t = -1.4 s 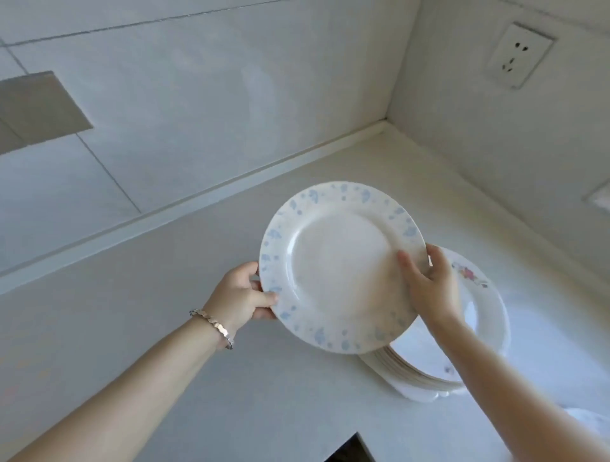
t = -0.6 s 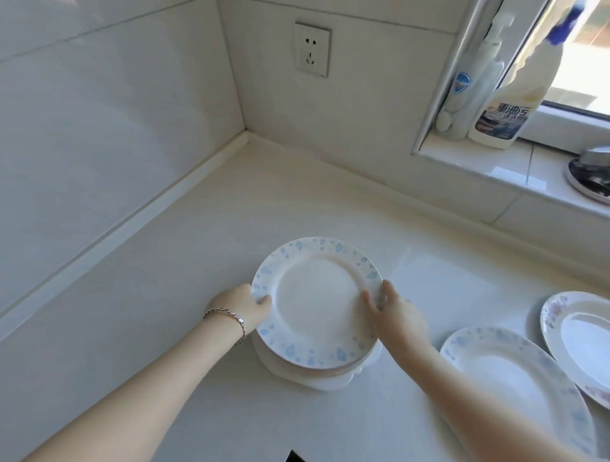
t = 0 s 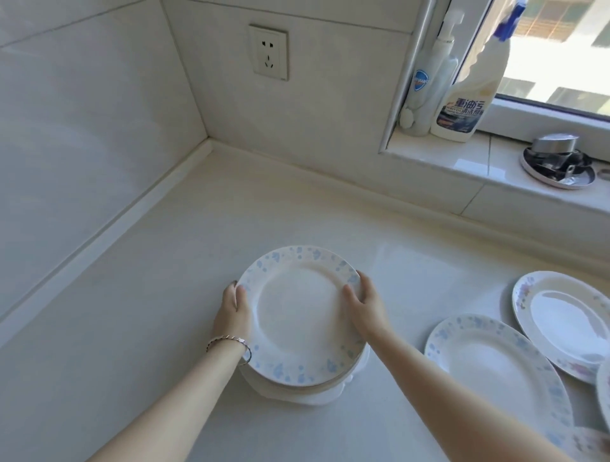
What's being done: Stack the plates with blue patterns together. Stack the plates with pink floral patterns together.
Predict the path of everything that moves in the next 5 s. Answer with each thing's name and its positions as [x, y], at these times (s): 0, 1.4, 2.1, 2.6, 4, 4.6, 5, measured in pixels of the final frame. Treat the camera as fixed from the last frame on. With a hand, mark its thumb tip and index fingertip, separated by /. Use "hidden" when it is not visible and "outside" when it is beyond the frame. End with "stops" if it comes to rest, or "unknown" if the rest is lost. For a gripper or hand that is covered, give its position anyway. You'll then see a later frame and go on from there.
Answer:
blue-patterned plate: [301, 315] [240, 284] [240, 284] hidden hidden hidden hidden
blue-patterned plate: [498, 383] [500, 385] [397, 317] [298, 311] [249, 284] hidden hidden
pink floral plate: [604, 391] outside [595, 339] [427, 288] [317, 310] [302, 310] [301, 310]
left hand: [241, 287]/[236, 284] [431, 341]/[432, 355] [321, 292]/[324, 303] [231, 304]/[236, 313] [238, 303]/[232, 279] [248, 286]/[257, 288] [241, 293]/[229, 280]
right hand: [346, 283]/[351, 269] outside [581, 388]/[606, 397] [446, 333]/[455, 327] [359, 334]/[360, 338] [352, 275]/[360, 270] [353, 287]/[357, 271]

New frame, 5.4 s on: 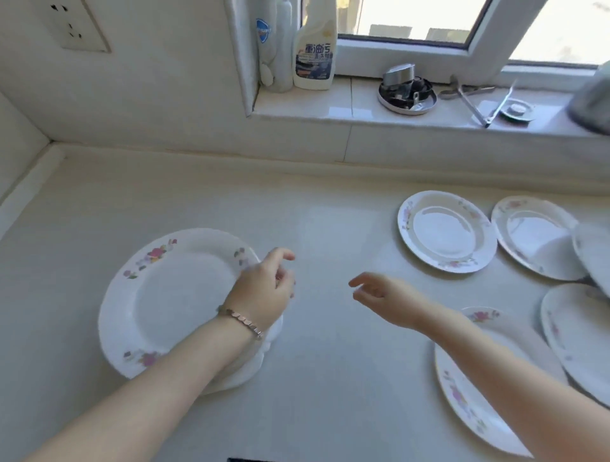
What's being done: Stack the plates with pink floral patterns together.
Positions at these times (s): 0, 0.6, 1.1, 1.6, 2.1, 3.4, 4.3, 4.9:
pink floral plate: [500, 381] [559, 369] [519, 289] [432, 281] [202, 267] [190, 302] [117, 279] hidden
pink floral plate: [446, 231] [446, 231] [451, 228] [461, 229] [375, 212] [308, 199] [193, 304] [185, 302]
left hand: [287, 270]/[296, 265] [450, 330]/[454, 335] [391, 271]/[405, 276] [323, 264]/[331, 272] [112, 288]/[118, 282] [117, 310]/[111, 319] [102, 303]/[113, 292] [110, 317]/[102, 290]
right hand: [354, 291]/[347, 287] [537, 320]/[525, 318] [479, 258]/[470, 267] [485, 256]/[482, 248] [407, 234]/[413, 229] [348, 223]/[354, 221] [256, 278]/[280, 298] [241, 259]/[244, 240]

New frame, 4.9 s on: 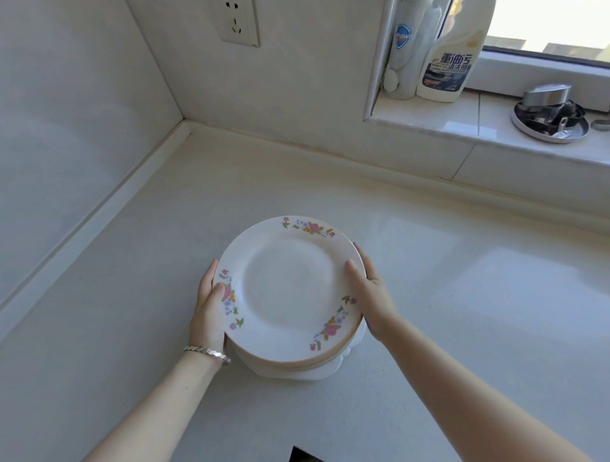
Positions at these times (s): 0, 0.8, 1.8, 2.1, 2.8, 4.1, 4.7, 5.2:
pink floral plate: outside outside outside outside outside [290, 283] [292, 287] [236, 274]
pink floral plate: hidden hidden outside outside outside [414, 225] [411, 237] [325, 279]
left hand: [221, 284]/[218, 258] [272, 244]/[275, 230] outside outside outside [235, 304]/[236, 303] [235, 284]/[213, 274] [222, 284]/[217, 258]
right hand: [344, 260]/[346, 241] [389, 273]/[383, 266] outside outside outside [432, 269]/[437, 250] [434, 279]/[434, 261] [369, 302]/[366, 290]

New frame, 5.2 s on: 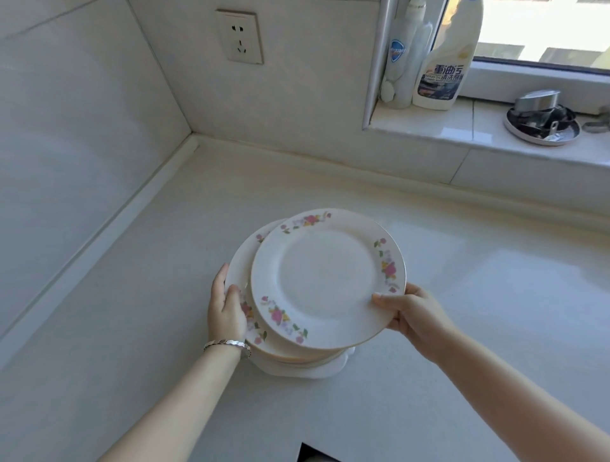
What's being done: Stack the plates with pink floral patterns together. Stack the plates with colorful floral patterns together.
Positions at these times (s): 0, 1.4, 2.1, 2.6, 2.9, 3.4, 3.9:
pink floral plate: [328, 278] [296, 287] stops
pink floral plate: outside outside outside outside outside outside [561, 280]
left hand: [231, 286]/[226, 262] [225, 278]/[222, 259] [513, 341]/[527, 353] outside outside outside [455, 298]/[474, 294]
right hand: [370, 300]/[367, 288] [347, 251]/[345, 236] [552, 355]/[537, 352] outside outside outside outside

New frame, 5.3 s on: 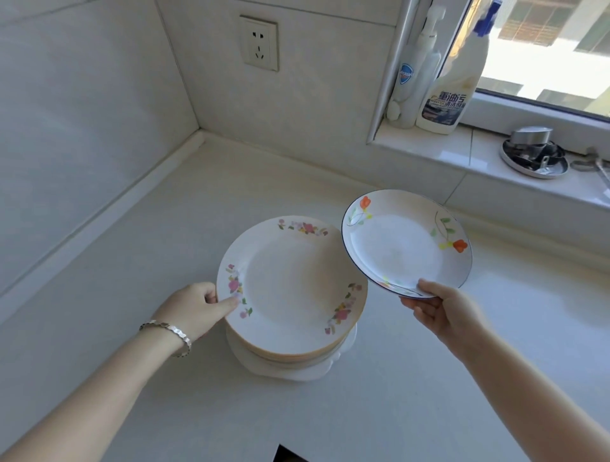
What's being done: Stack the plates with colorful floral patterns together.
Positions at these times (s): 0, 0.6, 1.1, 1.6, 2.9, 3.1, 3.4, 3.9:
pink floral plate: [292, 285] [286, 344] stops
blue-rimmed orange-flower plate: [406, 243] [314, 274] [292, 275] [293, 273] hidden hidden hidden [335, 284]
blue-rimmed orange-flower plate: outside outside outside outside outside outside outside [494, 281]
left hand: [237, 293]/[208, 307] [232, 269]/[224, 249] [228, 272]/[226, 249] [225, 262]/[229, 247] outside outside outside [450, 274]/[445, 303]
right hand: [413, 283]/[409, 284] [346, 303]/[341, 310] [338, 293]/[353, 319] [349, 261]/[353, 258] outside outside outside [602, 329]/[581, 300]

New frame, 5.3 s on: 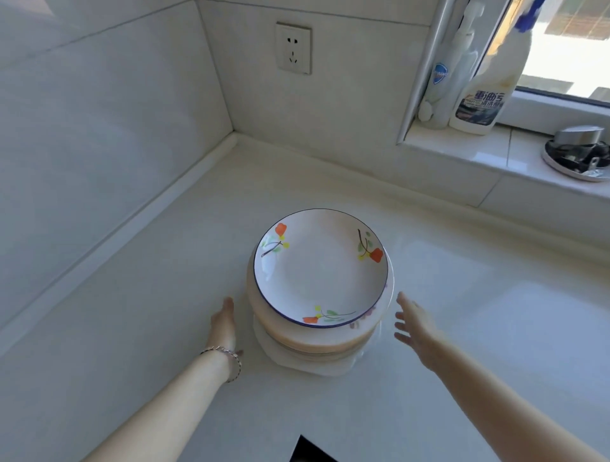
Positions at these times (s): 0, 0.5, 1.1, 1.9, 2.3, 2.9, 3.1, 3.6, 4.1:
blue-rimmed orange-flower plate: [320, 268] [323, 271] [309, 241] [247, 158] [246, 155] [239, 140] [231, 128] [232, 119] [232, 117]
stack of plates with scalloped white base: [319, 305] [322, 306] [311, 274] [257, 201] [257, 199] [251, 187] [243, 174] [242, 167] [244, 166]
left hand: [232, 294]/[239, 309] [272, 309]/[274, 300] [249, 281]/[266, 281] [221, 208]/[239, 212] [227, 237]/[226, 239] [227, 223]/[226, 223] [228, 212]/[226, 207] [245, 207]/[243, 205] [233, 205]/[231, 204]
right hand: [396, 294]/[388, 304] [374, 306]/[361, 314] [357, 275]/[347, 278] [286, 174]/[286, 181] [286, 226]/[281, 228] [279, 204]/[278, 208] [277, 191]/[277, 196] [285, 178]/[288, 185] [278, 188]/[276, 190]

